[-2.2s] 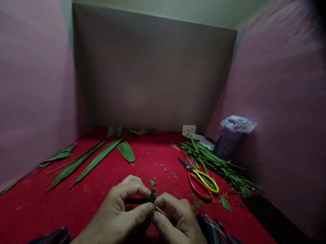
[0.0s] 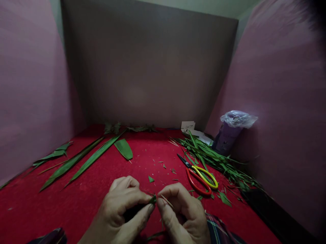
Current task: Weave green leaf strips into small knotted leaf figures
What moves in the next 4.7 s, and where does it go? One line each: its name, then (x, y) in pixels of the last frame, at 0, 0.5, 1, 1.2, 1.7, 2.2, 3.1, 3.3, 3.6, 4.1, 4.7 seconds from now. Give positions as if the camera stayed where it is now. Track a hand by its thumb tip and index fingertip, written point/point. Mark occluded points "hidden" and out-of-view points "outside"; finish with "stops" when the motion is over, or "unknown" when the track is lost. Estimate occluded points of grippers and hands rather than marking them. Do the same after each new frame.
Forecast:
wooden toothpick: (166, 201) (160, 212) (156, 219) (157, 219) (162, 217) (169, 196) (168, 198) (168, 199) (168, 198) (168, 198) (167, 193)
left hand: (150, 205)/(155, 210) (150, 206)/(146, 230) (144, 206)/(154, 201) (144, 208)/(155, 192) (148, 205)/(153, 197) (157, 204)/(151, 189) (158, 207)/(152, 195) (159, 209)/(152, 196) (159, 207)/(152, 193) (160, 206)/(154, 193) (155, 207)/(153, 206)
right hand: (159, 200)/(157, 203) (156, 209)/(151, 211) (157, 215)/(147, 213) (156, 214)/(147, 215) (161, 210)/(152, 212) (160, 193)/(155, 201) (159, 194)/(156, 210) (158, 194)/(155, 209) (158, 193)/(156, 208) (159, 194)/(157, 205) (163, 190)/(159, 201)

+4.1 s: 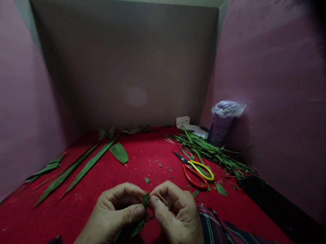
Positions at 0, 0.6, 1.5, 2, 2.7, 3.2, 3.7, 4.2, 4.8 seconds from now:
wooden toothpick: (161, 198) (159, 193) (160, 198) (161, 192) (150, 197) (151, 200) (151, 205) (151, 202) hidden
left hand: (149, 209)/(144, 196) (145, 210)/(145, 209) (147, 212)/(148, 212) (147, 209)/(148, 209) (145, 206)/(146, 205) (145, 207)/(148, 207) (141, 209)/(150, 208) (144, 206)/(147, 207) (142, 210)/(147, 210)
right hand: (152, 196)/(151, 207) (153, 192)/(151, 203) (152, 200)/(152, 206) (153, 191)/(151, 197) (153, 198)/(158, 220) (154, 200)/(159, 222) (153, 204)/(159, 226) (154, 201)/(159, 226) (156, 202)/(163, 227)

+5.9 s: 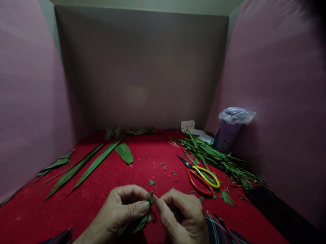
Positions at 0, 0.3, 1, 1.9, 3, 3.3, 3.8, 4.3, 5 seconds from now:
folded green leaf figure: (149, 203) (149, 204) (152, 205) (151, 207) (148, 204) (148, 211) (148, 215) (149, 217) (146, 207)
wooden toothpick: (155, 197) (155, 198) (157, 201) (155, 207) (155, 200) (158, 200) (163, 199) (158, 205) (161, 205)
left hand: (153, 205)/(151, 202) (152, 205)/(151, 203) (153, 210)/(152, 204) (149, 210)/(152, 209) (150, 204)/(148, 206) (150, 210)/(148, 211) (149, 212)/(152, 191) (148, 218)/(155, 189) (149, 202)/(152, 199)
right hand: (159, 199)/(159, 219) (159, 200)/(160, 221) (161, 200)/(162, 225) (158, 208)/(159, 225) (162, 202)/(161, 223) (165, 192)/(159, 197) (156, 205)/(149, 198) (150, 203)/(152, 211) (152, 195)/(156, 202)

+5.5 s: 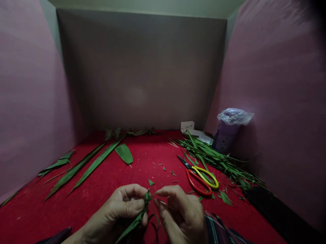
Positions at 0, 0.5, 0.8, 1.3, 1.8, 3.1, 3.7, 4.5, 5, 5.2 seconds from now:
wooden toothpick: (162, 204) (162, 207) (159, 211) (163, 209) (166, 207) (171, 200) (171, 204) (169, 206) (164, 210) hidden
left hand: (147, 200)/(147, 200) (150, 205)/(147, 209) (149, 205)/(147, 209) (150, 206)/(147, 210) (146, 202)/(144, 203) (148, 199)/(144, 199) (151, 206)/(147, 206) (150, 206)/(147, 208) (149, 207)/(147, 209) (147, 204)/(146, 208)
right hand: (160, 199)/(155, 200) (161, 200)/(156, 204) (162, 205)/(155, 206) (161, 203)/(156, 207) (159, 204)/(156, 208) (158, 193)/(161, 201) (156, 196)/(155, 208) (158, 200)/(152, 206) (156, 205)/(152, 210) (165, 196)/(155, 205)

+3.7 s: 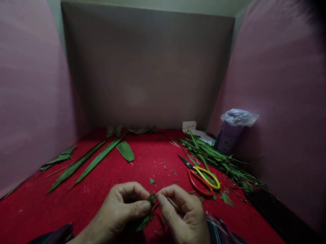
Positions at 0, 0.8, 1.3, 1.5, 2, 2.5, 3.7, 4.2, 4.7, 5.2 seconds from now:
wooden toothpick: (172, 203) (170, 205) (165, 209) hidden hidden hidden hidden hidden hidden hidden
left hand: (152, 204)/(148, 205) (151, 204)/(148, 206) (150, 205)/(148, 207) (148, 203)/(147, 207) (148, 203)/(146, 207) (149, 207)/(148, 211) (146, 205)/(151, 210) (147, 206)/(153, 216) (148, 206)/(147, 206) (150, 203)/(148, 204)
right hand: (158, 194)/(156, 206) (159, 198)/(153, 205) (157, 203)/(152, 208) (166, 195)/(156, 203) (165, 199)/(162, 197) (159, 202)/(156, 203) (158, 200)/(153, 202) (159, 201)/(154, 206) (153, 206)/(153, 205) (153, 202)/(153, 210)

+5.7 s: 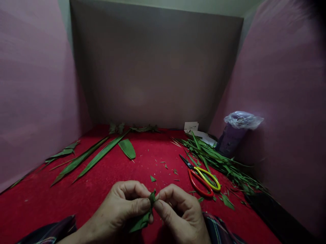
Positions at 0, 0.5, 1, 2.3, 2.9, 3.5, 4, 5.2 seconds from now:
folded green leaf figure: (151, 202) (151, 199) (153, 197) (153, 199) (152, 198) (151, 197) (152, 195) (149, 193)
left hand: (152, 202)/(149, 203) (156, 208)/(152, 201) (157, 208)/(152, 207) (156, 204)/(153, 206) (157, 205)/(154, 207) (155, 202)/(152, 201) (156, 198)/(153, 201) (153, 189)/(149, 202)
right hand: (155, 199)/(155, 209) (154, 194)/(158, 205) (153, 196)/(158, 207) (162, 197)/(153, 196) (162, 201)/(155, 198) (154, 198)/(157, 204) (155, 191)/(158, 203) (162, 195)/(160, 201)

